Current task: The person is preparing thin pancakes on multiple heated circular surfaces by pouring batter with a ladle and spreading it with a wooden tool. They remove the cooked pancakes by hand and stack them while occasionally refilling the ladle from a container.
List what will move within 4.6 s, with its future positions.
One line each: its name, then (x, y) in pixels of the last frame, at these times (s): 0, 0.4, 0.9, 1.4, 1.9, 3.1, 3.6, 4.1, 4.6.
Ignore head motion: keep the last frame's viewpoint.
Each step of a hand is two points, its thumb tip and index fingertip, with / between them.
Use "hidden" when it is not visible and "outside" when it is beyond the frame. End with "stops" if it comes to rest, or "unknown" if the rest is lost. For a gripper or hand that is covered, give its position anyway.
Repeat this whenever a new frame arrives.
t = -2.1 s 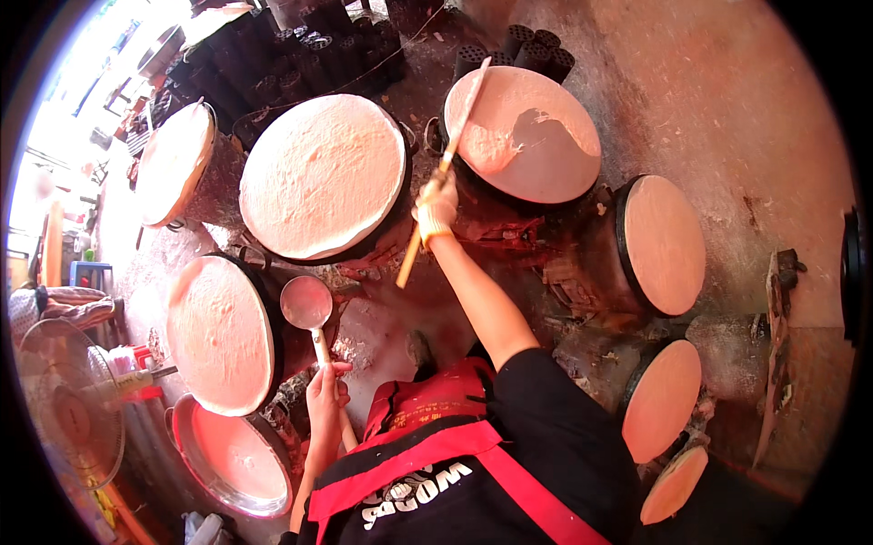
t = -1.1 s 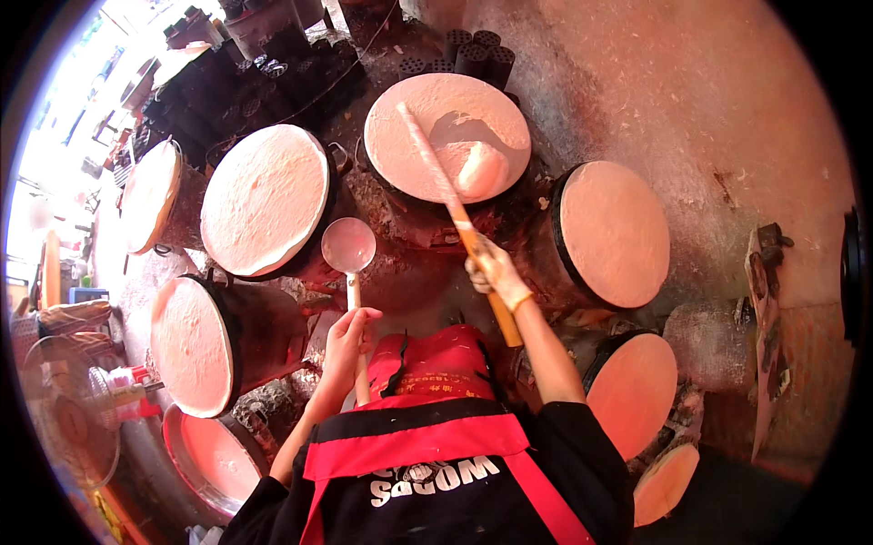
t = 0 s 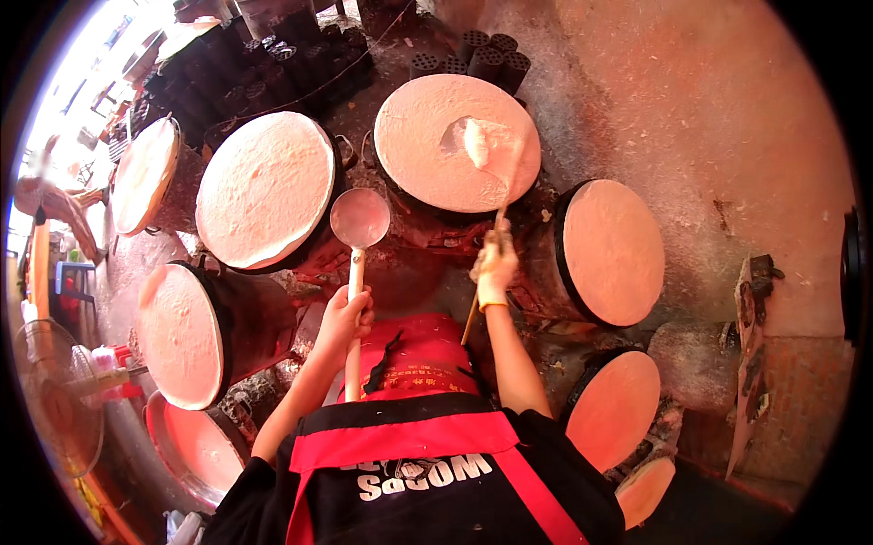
metal ladle with white handle: (357, 262) (367, 266) (391, 188) (406, 178) (343, 288) (297, 321) (346, 336) (356, 352) (352, 356)
long flat wooden spreader: (498, 225) (483, 219) (490, 238) (484, 243) (457, 217) (358, 188) (325, 365) (341, 381) (341, 387)
left hand: (368, 293)/(369, 292) (378, 294)/(378, 293) (397, 210)/(393, 222) (415, 182)/(422, 187) (357, 299)/(355, 308) (311, 337)/(310, 348) (351, 358)/(356, 355) (365, 369)/(370, 366) (363, 372)/(368, 369)
right hand: (493, 228)/(501, 219) (487, 223)/(491, 214) (501, 283)/(503, 266) (490, 242)/(489, 231) (462, 233)/(468, 214) (369, 200)/(364, 194) (467, 320)/(466, 315) (523, 304)/(524, 295) (521, 298)/(525, 296)

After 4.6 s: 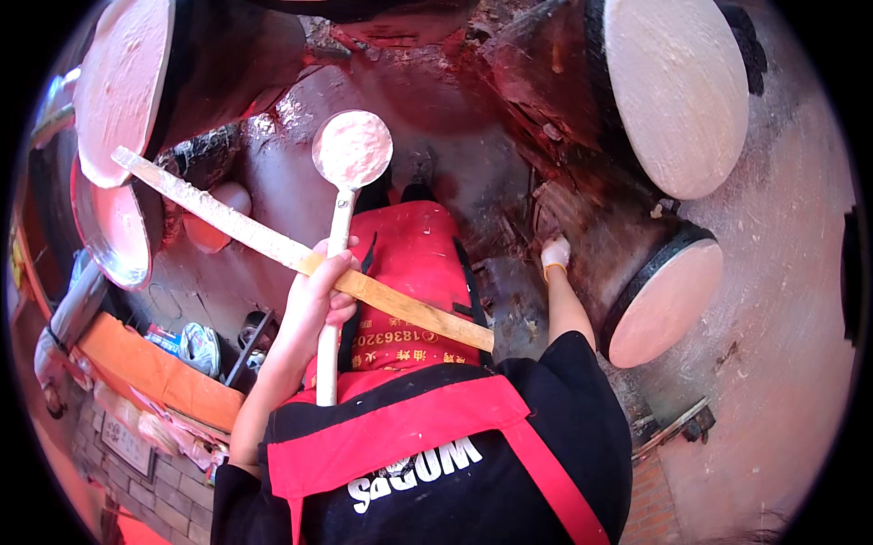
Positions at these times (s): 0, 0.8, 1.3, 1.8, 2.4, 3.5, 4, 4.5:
metal ladle with white handle: (342, 214) (299, 251) (244, 275) (147, 304) (115, 269) (93, 284) (133, 225) (56, 285)
long flat wooden spreader: (300, 258) (282, 301) (231, 315) (99, 203) hidden hidden (101, 211) (90, 244)
left hand: (347, 254)/(354, 243) (314, 284)/(324, 270) (246, 292)/(266, 283) (155, 308)/(160, 309) (120, 273)/(124, 271) (93, 290)/(94, 276) (127, 224)/(127, 223) (57, 283)/(57, 286)
right hand: (552, 231)/(555, 230) (536, 131)/(528, 114) (304, 316)/(269, 270) (127, 188)/(123, 172) unknown

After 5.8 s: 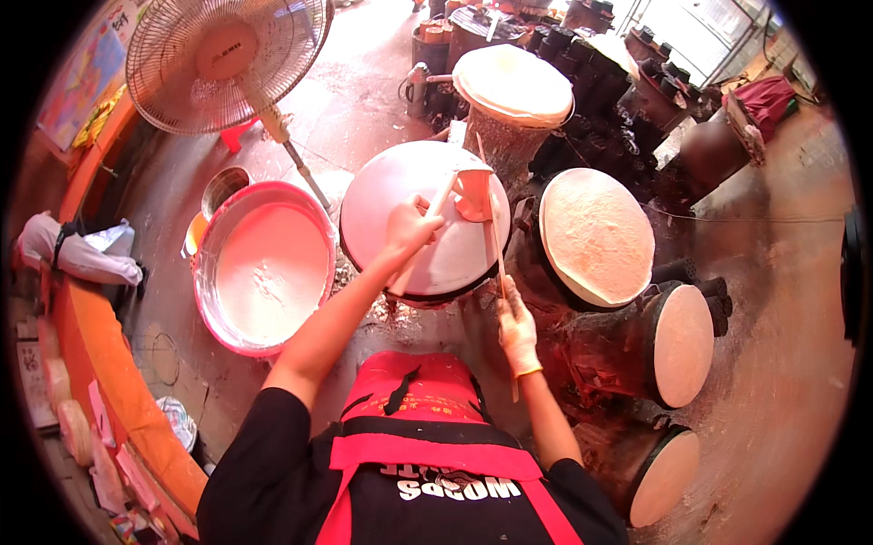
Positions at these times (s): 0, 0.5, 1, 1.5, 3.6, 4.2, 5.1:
metal ladle with white handle: (442, 199) (397, 103) (290, 292) (289, 323) (331, 350) (255, 402) (306, 379)
long flat wooden spreader: (501, 272) (489, 252) (444, 226) (429, 232) (465, 258) (349, 237) (452, 297)
left hand: (441, 218)/(431, 210) (390, 114)/(415, 123) (302, 311)/(309, 327) (304, 339)/(320, 344) (341, 363)/(354, 361) (268, 413)/(282, 413) (317, 394)/(334, 395)
right hand: (502, 303)/(510, 280) (486, 275)/(493, 260) (449, 237)/(452, 229) (431, 231)/(436, 220) (495, 302)/(491, 288) (342, 246)/(345, 244) (450, 316)/(447, 319)

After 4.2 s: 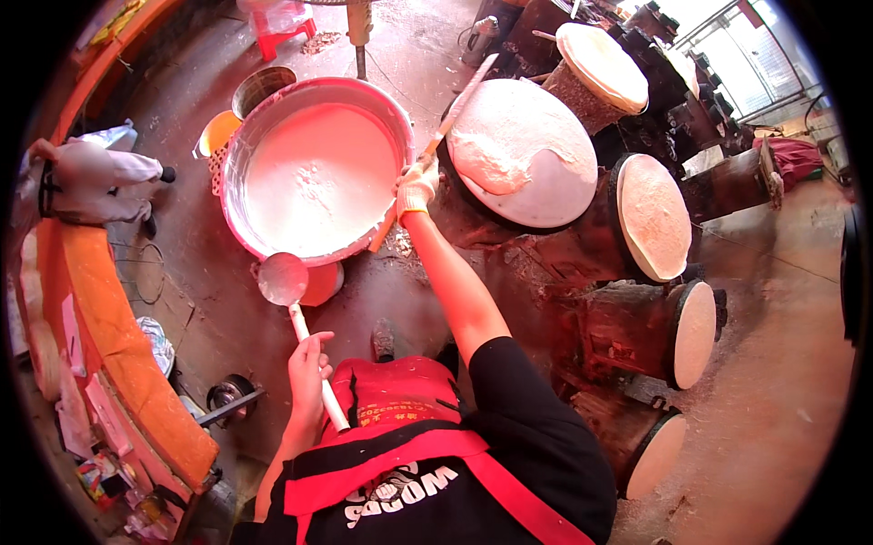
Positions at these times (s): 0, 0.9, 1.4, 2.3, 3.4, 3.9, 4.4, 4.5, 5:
metal ladle with white handle: (297, 320) (383, 292) (460, 286) (481, 263) (441, 210) (469, 262) (593, 252) (599, 248) (586, 139)
long flat wooden spreader: (431, 150) (542, 230) (576, 205) (565, 214) (503, 248) (586, 219) (637, 211) (669, 182) (709, 91)
thin round pancake: (653, 217) (653, 217) (653, 217) (653, 217) (653, 217) (653, 217) (660, 213) (667, 215) (644, 56)
left hand: (316, 335)/(331, 336) (397, 312)/(412, 315) (470, 302)/(478, 300) (487, 285)/(483, 287) (448, 217)/(447, 221) (466, 273)/(472, 278) (588, 264)/(594, 264) (596, 260)/(600, 261) (591, 152)/(591, 155)
right hand: (423, 157)/(422, 157) (538, 247)/(530, 250) (580, 229)/(572, 220) (563, 228)/(561, 217) (515, 282)/(521, 266) (581, 269)/(584, 261) (666, 232)/(667, 240) (691, 201)/(692, 206) (701, 74)/(701, 84)

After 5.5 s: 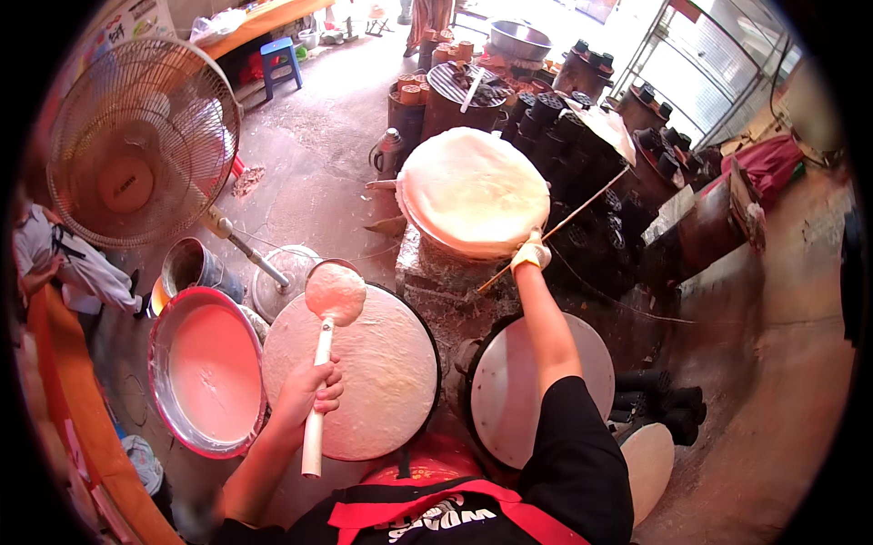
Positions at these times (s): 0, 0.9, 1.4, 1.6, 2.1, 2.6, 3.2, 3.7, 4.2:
metal ladle with white handle: (325, 341) (585, 421) (605, 376) (565, 379) (420, 461) (392, 478) (421, 510) (420, 525) (417, 536)
long flat wooden spreader: (555, 228) (593, 472) (575, 445) (562, 454) (565, 442) (547, 425) (585, 430) (590, 406) (556, 425)
left hand: (327, 366)/(333, 361) (576, 433)/(573, 420) (600, 394)/(590, 388) (559, 396)/(552, 397) (430, 497)/(419, 500) (399, 495)/(406, 503) (436, 521)/(442, 511) (430, 534)/(441, 526) (428, 544)/(437, 538)
right hand: (530, 226)/(524, 238) (583, 507)/(591, 489) (565, 459)/(580, 448) (548, 464)/(559, 454) (556, 448)/(564, 437) (548, 440)/(554, 424) (580, 445)/(579, 430) (592, 426)/(587, 413) (577, 440)/(568, 429)

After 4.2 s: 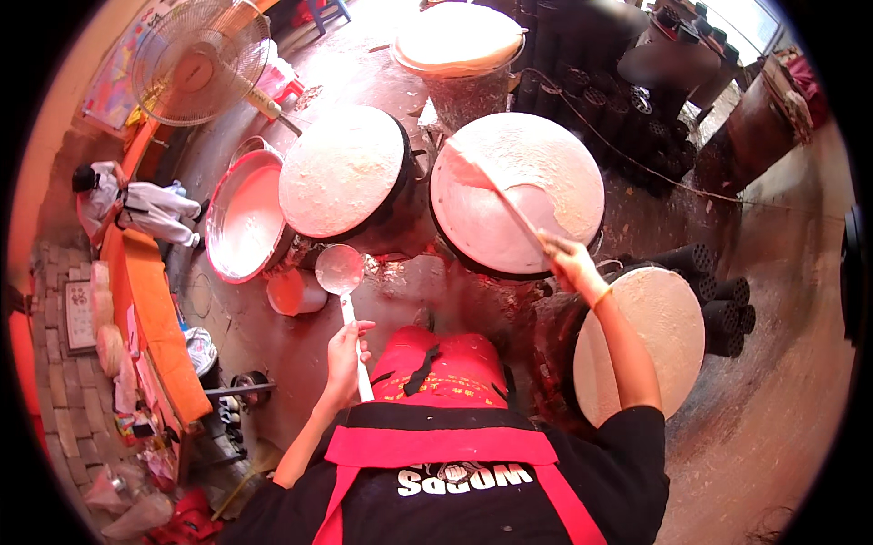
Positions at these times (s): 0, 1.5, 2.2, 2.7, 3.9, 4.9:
metal ladle with white handle: (346, 308) (279, 285) (285, 289) (331, 292) (365, 282) (419, 229)
long flat wooden spreader: (525, 225) (435, 243) (457, 277) (504, 300) (527, 289) (509, 292)
left hand: (354, 321)/(370, 325) (277, 304)/(290, 312) (284, 307)/(299, 314) (332, 312)/(346, 319) (363, 302)/(368, 303) (428, 228)/(426, 234)
right hand: (552, 249)/(546, 239) (433, 248)/(434, 241) (444, 290)/(455, 283) (494, 326)/(499, 315) (514, 292)/(523, 283) (507, 310)/(514, 294)

